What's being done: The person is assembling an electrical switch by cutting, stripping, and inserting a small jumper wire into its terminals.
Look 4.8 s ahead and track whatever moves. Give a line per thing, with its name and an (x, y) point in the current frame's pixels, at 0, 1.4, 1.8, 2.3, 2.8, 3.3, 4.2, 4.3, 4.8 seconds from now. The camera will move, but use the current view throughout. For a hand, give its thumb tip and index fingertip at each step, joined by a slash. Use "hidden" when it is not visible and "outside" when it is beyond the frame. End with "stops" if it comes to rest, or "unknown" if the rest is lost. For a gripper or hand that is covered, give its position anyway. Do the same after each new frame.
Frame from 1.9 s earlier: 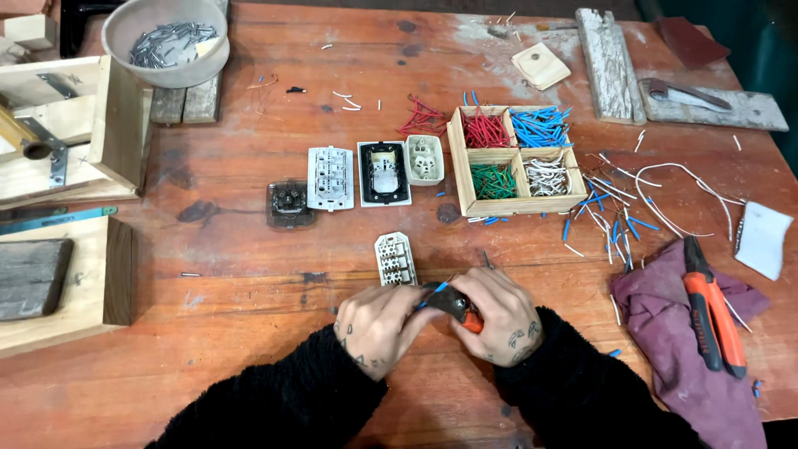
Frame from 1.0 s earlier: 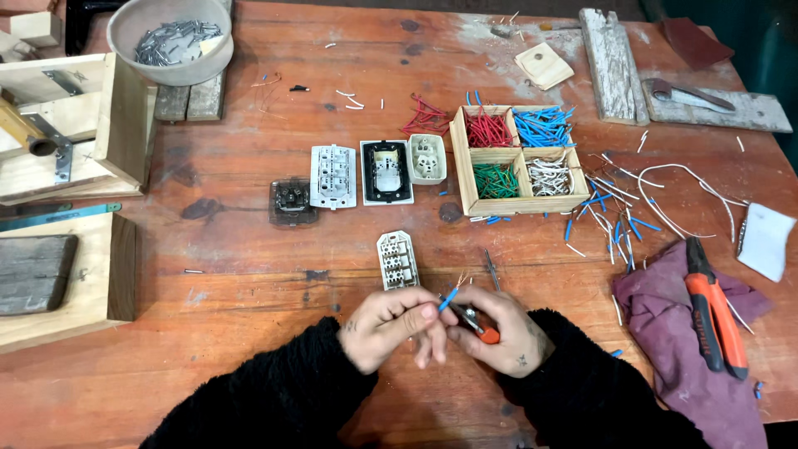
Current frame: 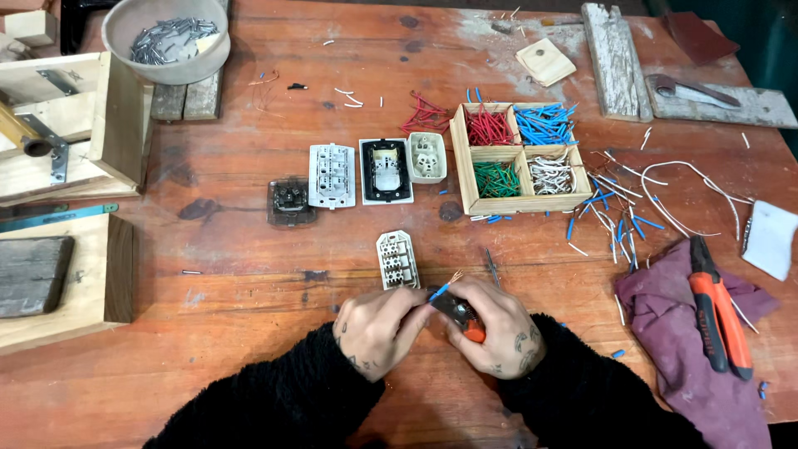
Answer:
short blue jumper wire: (440, 292) (446, 297) (448, 306) (445, 304) (444, 308) (442, 304) (442, 309) stops
left hand: (432, 306)/(422, 302) (433, 311)/(449, 322) (433, 322)/(447, 326) (441, 322)/(441, 321) (445, 327)/(428, 323) (437, 318)/(434, 306) (441, 326)/(423, 339) (441, 324)/(423, 337) (446, 325)/(429, 334)
right hand: (448, 321)/(448, 292) (446, 331)/(441, 309) (454, 347)/(449, 329) (449, 326)/(453, 286) (457, 330)/(452, 307) (451, 325)/(448, 299) (451, 333)/(443, 313) (447, 332)/(443, 313) (444, 331)/(438, 269)

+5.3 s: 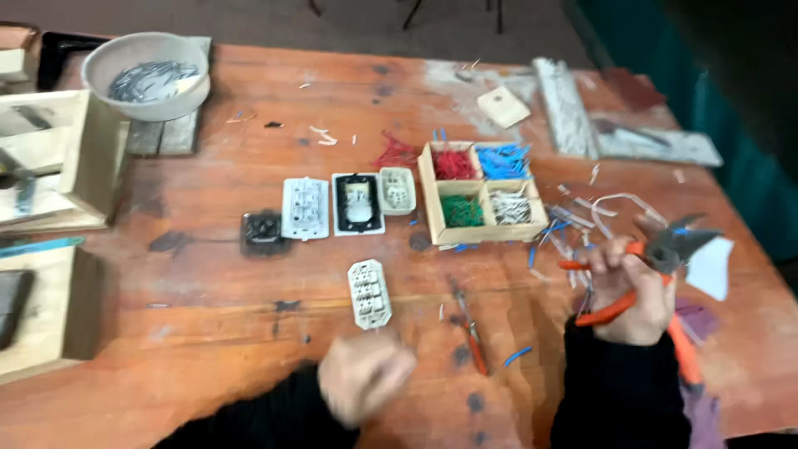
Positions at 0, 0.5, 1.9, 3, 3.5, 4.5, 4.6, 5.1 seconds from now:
orange-handled wire cutters: (636, 266) (530, 283) (571, 239) (563, 250) stops
short blue jumper wire: hidden hidden (386, 296) (402, 313) (406, 322) stops
left hand: (410, 385)/(407, 395) (395, 320)/(401, 336) (376, 301)/(392, 306) (390, 326)/(404, 315) (404, 324)/(401, 316) (391, 325)/(394, 332) (388, 325)/(406, 330) (384, 328)/(382, 332)
right hand: (631, 252)/(648, 217) (527, 286)/(504, 259) (554, 244)/(581, 224) (414, 319)/(409, 314) (418, 319)/(411, 314) (422, 312)/(416, 307) (428, 313)/(415, 307) (428, 306)/(419, 303)

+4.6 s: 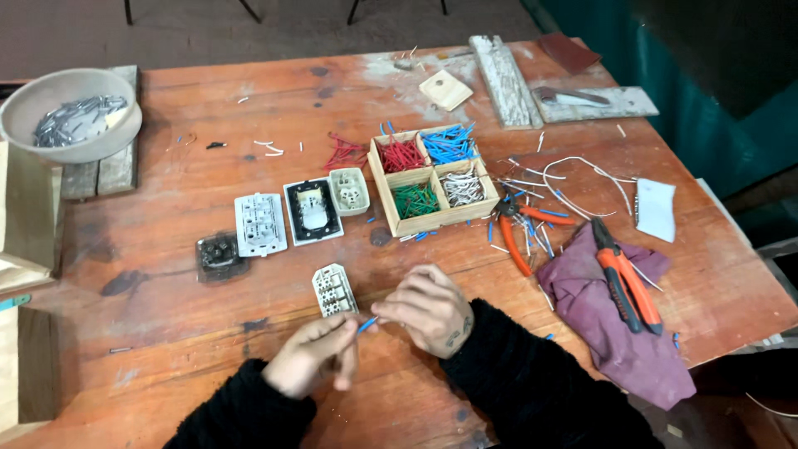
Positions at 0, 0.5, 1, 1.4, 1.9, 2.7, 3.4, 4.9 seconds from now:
orange-handled wire cutters: (516, 222) (516, 222) (516, 222) (516, 222) (516, 222) (542, 199) (485, 216) (406, 292)
short blue jumper wire: (368, 324) (366, 320) (366, 314) (357, 323) (354, 335) (345, 289) (328, 288) (325, 291)
left hand: (354, 325)/(376, 326) (352, 328)/(353, 332) (354, 325)/(347, 317) (352, 335)/(360, 324) (348, 329)/(357, 364) (338, 300)/(347, 301) (326, 303)/(334, 297) (324, 308)/(325, 302)
right hand: (385, 307)/(373, 303) (385, 300)/(377, 299) (388, 295)/(379, 294) (391, 302)/(381, 302) (419, 296)/(402, 293) (558, 228)/(561, 185) (486, 216)/(460, 218) (390, 296)/(395, 266)

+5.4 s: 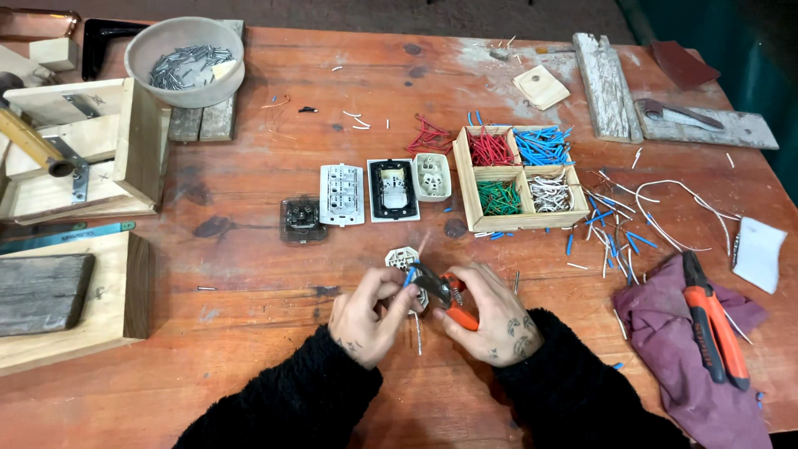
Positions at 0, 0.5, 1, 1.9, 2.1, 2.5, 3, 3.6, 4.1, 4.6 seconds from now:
orange-handled wire cutters: (449, 299) (447, 304) (444, 309) (447, 309) (443, 306) (449, 310) (449, 311) (446, 309) (455, 316) (458, 329)
short blue jumper wire: (410, 276) (426, 276) (419, 281) (422, 278) (418, 278) (423, 282) (423, 286) (420, 282) (426, 286) (423, 304)
left hand: (411, 291)/(403, 284) (413, 296)/(406, 281) (410, 298)/(407, 287) (407, 297)/(408, 289) (405, 293)/(408, 285) (404, 294)/(415, 292) (406, 292)/(401, 311) (408, 293)/(402, 287) (414, 305)/(415, 323) (409, 321)/(425, 336)
right hand: (438, 314)/(446, 275) (444, 321)/(442, 277) (445, 328)/(439, 287) (448, 327)/(445, 287) (448, 326)/(443, 286) (446, 324)/(446, 284) (441, 324)/(446, 291) (445, 324)/(447, 282) (445, 329)/(442, 296) (450, 346)/(441, 315)

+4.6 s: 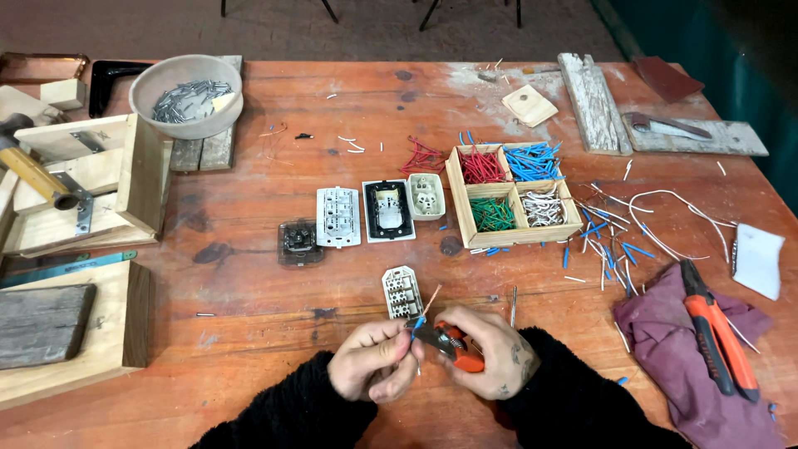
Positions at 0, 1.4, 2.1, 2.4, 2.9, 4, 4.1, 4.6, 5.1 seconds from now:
short blue jumper wire: (419, 323) (417, 303) (416, 313) (415, 313) (417, 305) (418, 314) stops
left hand: (405, 340)/(422, 355) (407, 321)/(408, 307) (403, 321)/(423, 325) (403, 322)/(423, 326) (410, 320)/(411, 322) (406, 325)/(423, 327) (405, 327)/(420, 328) (408, 325)/(421, 330) (412, 328)/(412, 338)
right hand: (448, 364)/(437, 333) (432, 346)/(437, 304) (435, 353)/(424, 319) (445, 364)/(414, 331) (429, 355)/(431, 308) (440, 360)/(414, 334) (446, 362)/(411, 336) (435, 361)/(419, 328) (427, 362)/(428, 319)

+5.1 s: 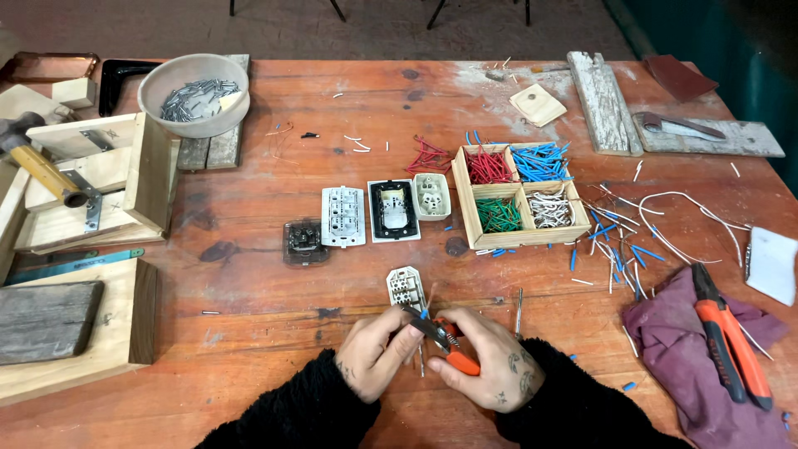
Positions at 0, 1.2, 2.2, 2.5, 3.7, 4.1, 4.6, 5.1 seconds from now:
orange-handled wire cutters: (450, 348) (456, 359) (451, 346) (449, 345) (583, 258) (598, 243) (645, 228) (619, 254)
short blue jumper wire: (424, 314) (419, 332) (421, 326) (418, 322) hidden (403, 323) (419, 311) (427, 312)
left hand: (417, 328)/(417, 338) (414, 347)/(398, 363) (415, 331)/(409, 346) (413, 329)/(406, 345) (412, 371)/(400, 405) (398, 331)/(413, 339) (418, 321)/(429, 312) (426, 321)/(415, 316)
right hand: (432, 362)/(434, 319) (437, 377)/(424, 336) (439, 365)/(434, 317) (441, 360)/(430, 312) (560, 269)/(556, 234) (593, 240)/(600, 209) (624, 248)/(657, 208) (480, 299)/(470, 288)

